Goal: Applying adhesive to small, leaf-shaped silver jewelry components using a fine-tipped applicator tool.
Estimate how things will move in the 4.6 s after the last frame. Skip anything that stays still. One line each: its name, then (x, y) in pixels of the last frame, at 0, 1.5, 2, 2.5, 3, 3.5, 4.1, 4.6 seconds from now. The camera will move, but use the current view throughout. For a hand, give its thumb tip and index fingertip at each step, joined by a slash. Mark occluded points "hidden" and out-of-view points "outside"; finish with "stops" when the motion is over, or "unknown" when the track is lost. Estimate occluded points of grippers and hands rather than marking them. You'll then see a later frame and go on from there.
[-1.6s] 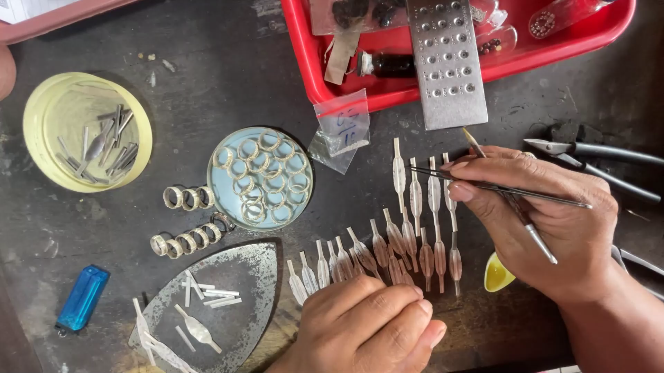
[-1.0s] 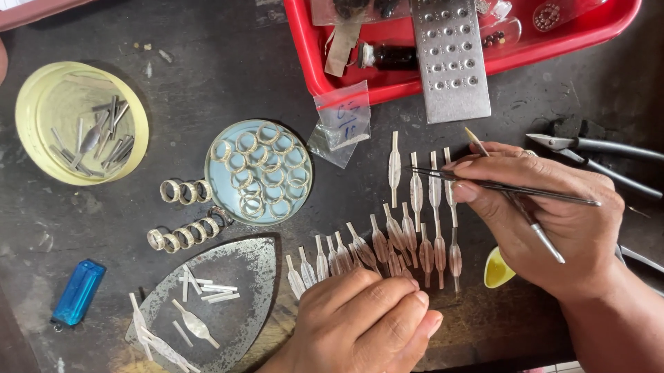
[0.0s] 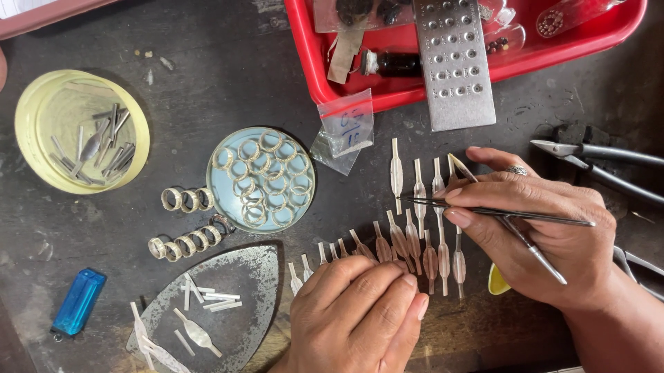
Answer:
black metal tweezers: (496, 211) (494, 200) (495, 197) (493, 195) (497, 191) (489, 192) (489, 190) (494, 205)
fine-tipped applicator brush: (507, 221) (505, 208) (506, 206) (504, 203) (508, 201) (501, 200) (500, 200) (504, 212)
left hand: (425, 293)/(412, 282) (423, 292)/(414, 283) (425, 292)/(416, 283) (431, 289)/(417, 265) (446, 287)/(410, 238) stops
right hand: (444, 209)/(452, 203) (445, 197)/(452, 187) (447, 194)/(454, 184) (448, 188)/(457, 178) (451, 185)/(463, 172) (445, 186)/(453, 176) (445, 186)/(454, 176) (441, 203)/(449, 197)

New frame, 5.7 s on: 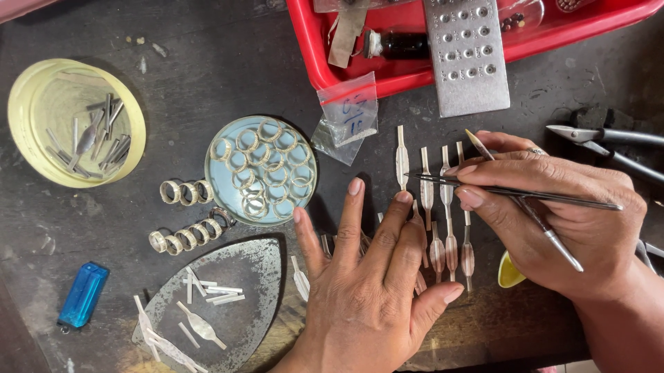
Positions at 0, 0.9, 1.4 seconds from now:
black metal tweezers: (513, 192) (514, 179) (523, 175)
fine-tipped applicator brush: (524, 202) (525, 190) (531, 187)
left hand: (460, 287)/(417, 230) (459, 290)/(423, 224) (433, 284)/(399, 253)
right hand: (455, 189)/(468, 178) (466, 170)/(478, 159) (473, 166)/(478, 163)

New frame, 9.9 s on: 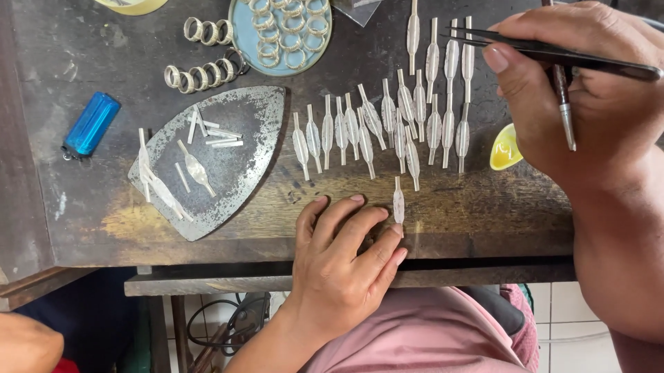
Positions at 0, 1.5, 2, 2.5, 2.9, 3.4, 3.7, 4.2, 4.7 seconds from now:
black metal tweezers: (555, 55) (246, 120) (244, 130) (289, 157) (282, 179) (325, 143) (442, 172) (503, 217) (500, 223)
fine-tipped applicator brush: (558, 70) (259, 133) (258, 140) (298, 168) (288, 187) (337, 157) (452, 189) (512, 233) (511, 237)
small flat silver strip: (224, 134) (224, 134) (221, 133) (255, 153) (248, 159) (275, 155) (350, 172) (409, 200) (406, 199)
left hand: (401, 242)/(395, 235) (329, 246)/(326, 247) (330, 245)/(331, 248) (327, 241)/(330, 240) (308, 246)/(314, 255) (317, 244)/(319, 246) (356, 243)/(354, 236) (407, 252)/(395, 239) (402, 249)/(390, 240)
right hand: (490, 40)/(496, 42) (226, 132)/(229, 125) (223, 140)/(224, 132) (266, 162)/(265, 158) (259, 175)/(256, 170) (300, 149)/(302, 159) (398, 169)/(403, 169) (465, 209)/(465, 215) (467, 211)/(466, 212)

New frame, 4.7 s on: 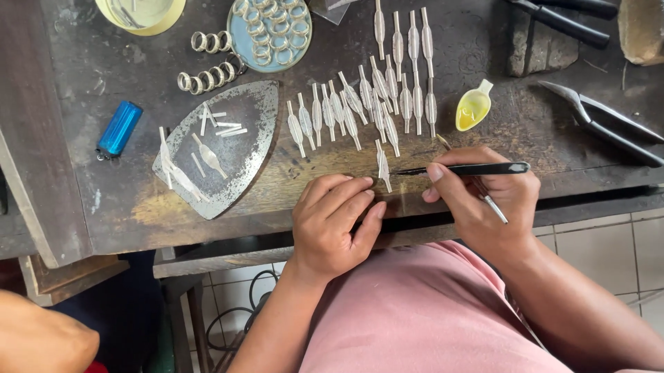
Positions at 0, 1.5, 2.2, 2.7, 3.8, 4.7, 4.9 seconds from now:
black metal tweezers: (462, 169) (449, 176) (457, 170) (453, 160) (459, 180) (447, 169) (446, 169)
fine-tipped applicator brush: (472, 179) (459, 179) (464, 171) (460, 163) (465, 182) (456, 172) (456, 171)
left hand: (383, 199)/(373, 194) (388, 180)/(371, 186) stops
right hand: (434, 163)/(434, 165) (422, 175)/(424, 169) (427, 168)/(427, 166) (423, 156)/(427, 150) (426, 180)/(430, 175) (418, 167)/(422, 158) (418, 166)/(421, 159)

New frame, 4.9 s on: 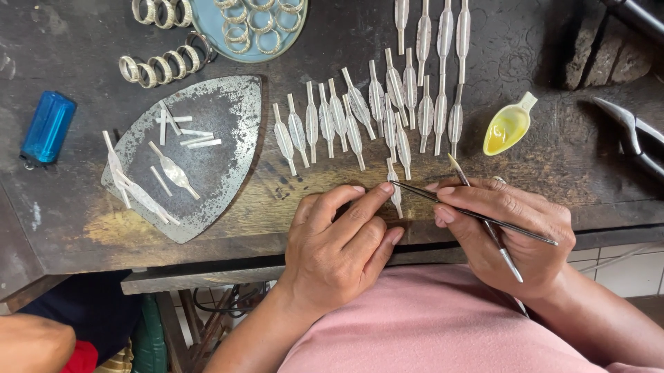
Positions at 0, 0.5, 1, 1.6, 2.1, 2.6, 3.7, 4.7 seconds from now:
black metal tweezers: (474, 213) (483, 215) (488, 222) (491, 220) (453, 248) (461, 250) (647, 257) (551, 169)
fine-tipped applicator brush: (486, 219) (495, 220) (496, 226) (500, 225) (462, 245) (470, 247) (641, 244) (628, 143)
small flat silver strip: (395, 190) (395, 190) (395, 190) (395, 190) (394, 186) (395, 192) (443, 189) (443, 189)
left hand: (402, 225)/(376, 230) (401, 225)/(377, 229) (402, 225)/(375, 232) (402, 227)/(378, 232) (407, 242)/(383, 238) (408, 252)/(384, 245) (425, 242)/(415, 215) (421, 232)/(409, 217)
right hand: (438, 202)/(444, 197) (446, 202)/(453, 198) (449, 209)/(454, 205) (451, 207)/(458, 202) (428, 225)/(432, 221) (438, 224)/(440, 221) (594, 222)/(586, 208) (579, 142)/(589, 131)

